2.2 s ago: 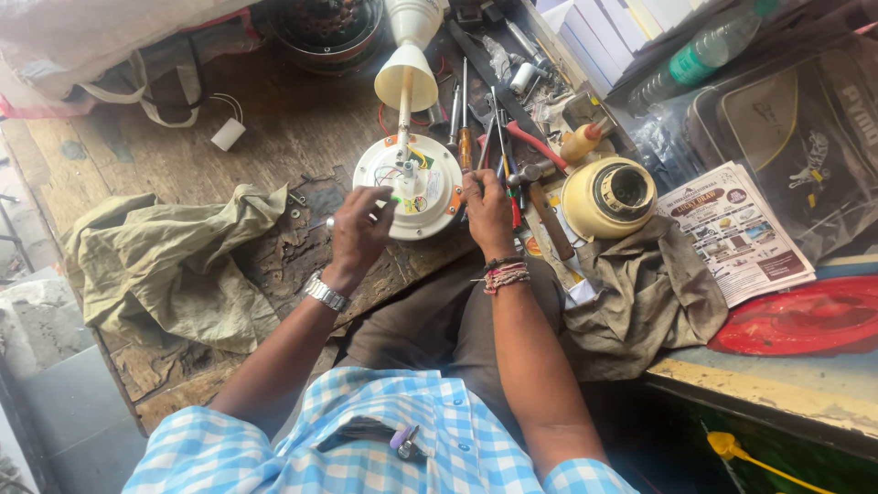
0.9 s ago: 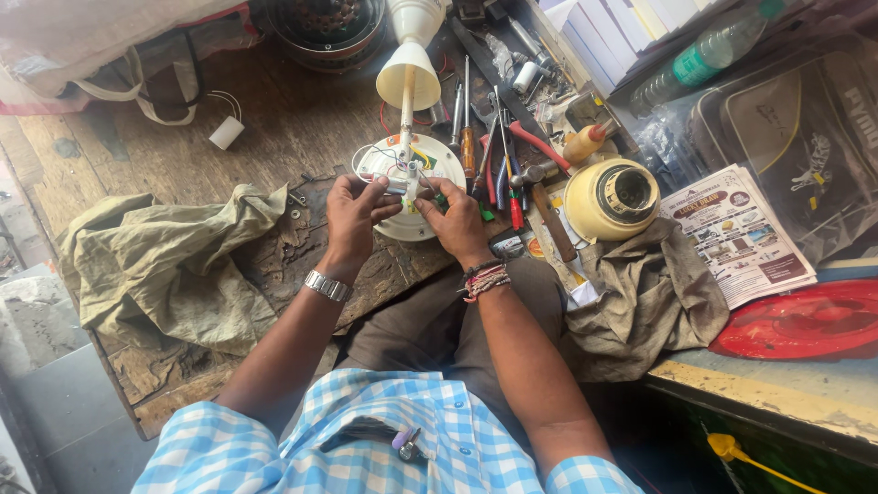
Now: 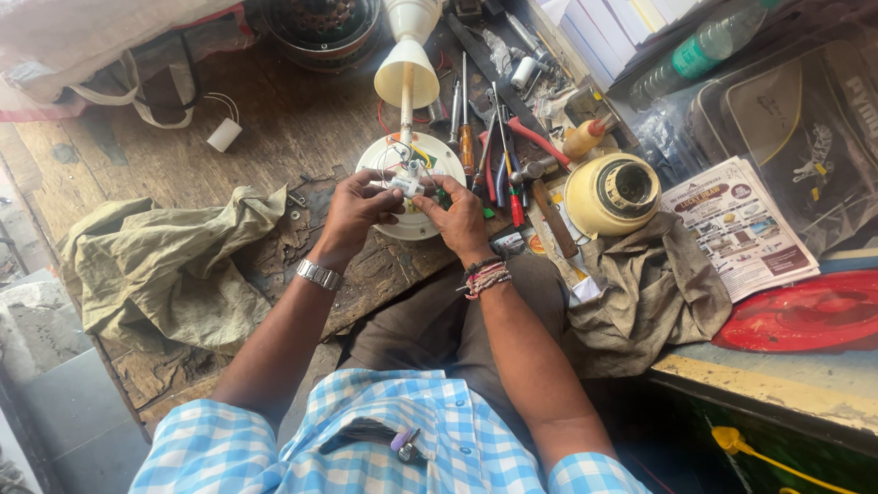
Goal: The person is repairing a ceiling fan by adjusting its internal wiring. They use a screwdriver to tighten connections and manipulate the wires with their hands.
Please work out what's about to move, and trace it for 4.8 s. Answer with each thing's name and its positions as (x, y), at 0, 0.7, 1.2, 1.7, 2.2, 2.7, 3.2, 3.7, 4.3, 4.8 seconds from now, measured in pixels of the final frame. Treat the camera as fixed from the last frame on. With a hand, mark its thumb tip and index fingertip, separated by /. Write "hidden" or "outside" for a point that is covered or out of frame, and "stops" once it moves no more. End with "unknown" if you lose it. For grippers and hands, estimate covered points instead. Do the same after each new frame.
green-handled screwdriver: (442, 199) (458, 196) (446, 203) (462, 190) (464, 189) (470, 193) (482, 206) (483, 201) (487, 178) (477, 175)
cream fan downrod with canopies: (407, 63) (407, 63) (407, 63) (404, 56) (392, 78) (394, 86) stops
left hand: (397, 192)/(395, 178) (354, 196)/(351, 192) (378, 116)/(378, 108) (417, 127)/(411, 129) (375, 155)/(354, 150) (400, 188)/(423, 155) (415, 193)/(399, 157) stops
right hand: (415, 200)/(424, 183) (428, 195)/(440, 179) (411, 208)/(439, 191) (434, 182)/(456, 180) (449, 178)/(453, 156) (447, 185)/(451, 167) (456, 195)/(459, 193) (465, 186)/(468, 201) (457, 173)/(461, 166) (449, 171)/(457, 163)

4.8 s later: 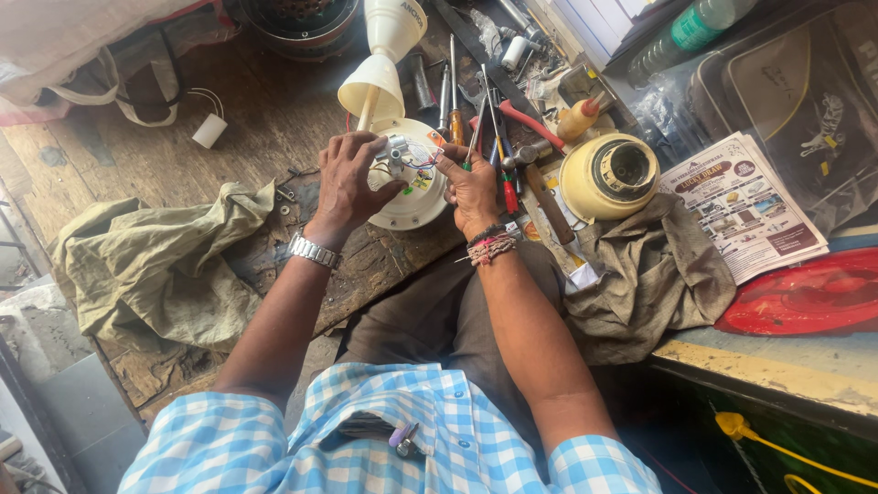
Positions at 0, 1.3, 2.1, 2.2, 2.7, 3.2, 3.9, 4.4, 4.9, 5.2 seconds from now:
green-handled screwdriver: (468, 162) (431, 196) (441, 178) stops
left hand: (399, 186)/(384, 142) (394, 184)/(382, 139) (394, 186)/(387, 136) (397, 185)/(387, 134) (401, 175)/(397, 172) (404, 160)/(400, 159) (404, 171)/(408, 161) stops
right hand: (438, 159)/(446, 150) (402, 196)/(402, 187) (418, 171)/(420, 172) (418, 170)/(419, 172) (417, 173)/(418, 174) (420, 169)/(416, 170) (416, 169)/(410, 170) stops

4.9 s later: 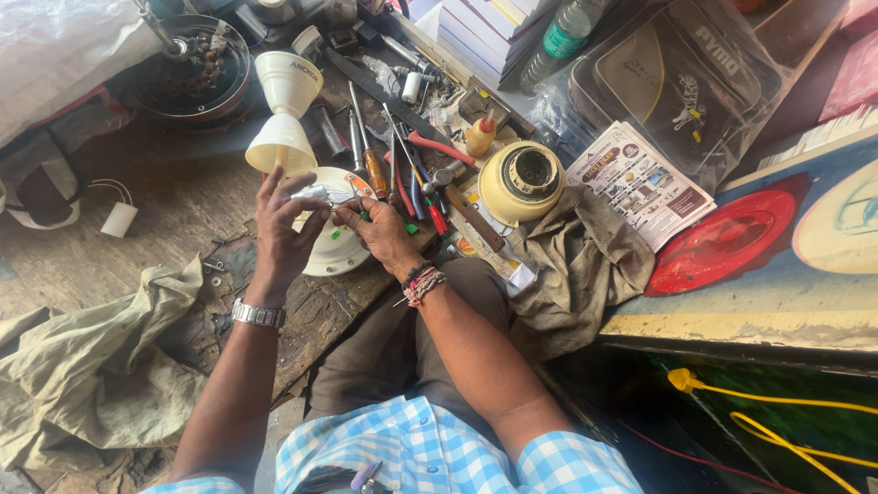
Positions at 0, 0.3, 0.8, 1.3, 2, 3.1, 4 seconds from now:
left hand: (329, 214)/(325, 210) (327, 213)/(326, 210) (324, 219)/(326, 212) (320, 223)/(321, 215) (326, 277)/(315, 272) (314, 286)/(322, 285) (319, 280)/(311, 278)

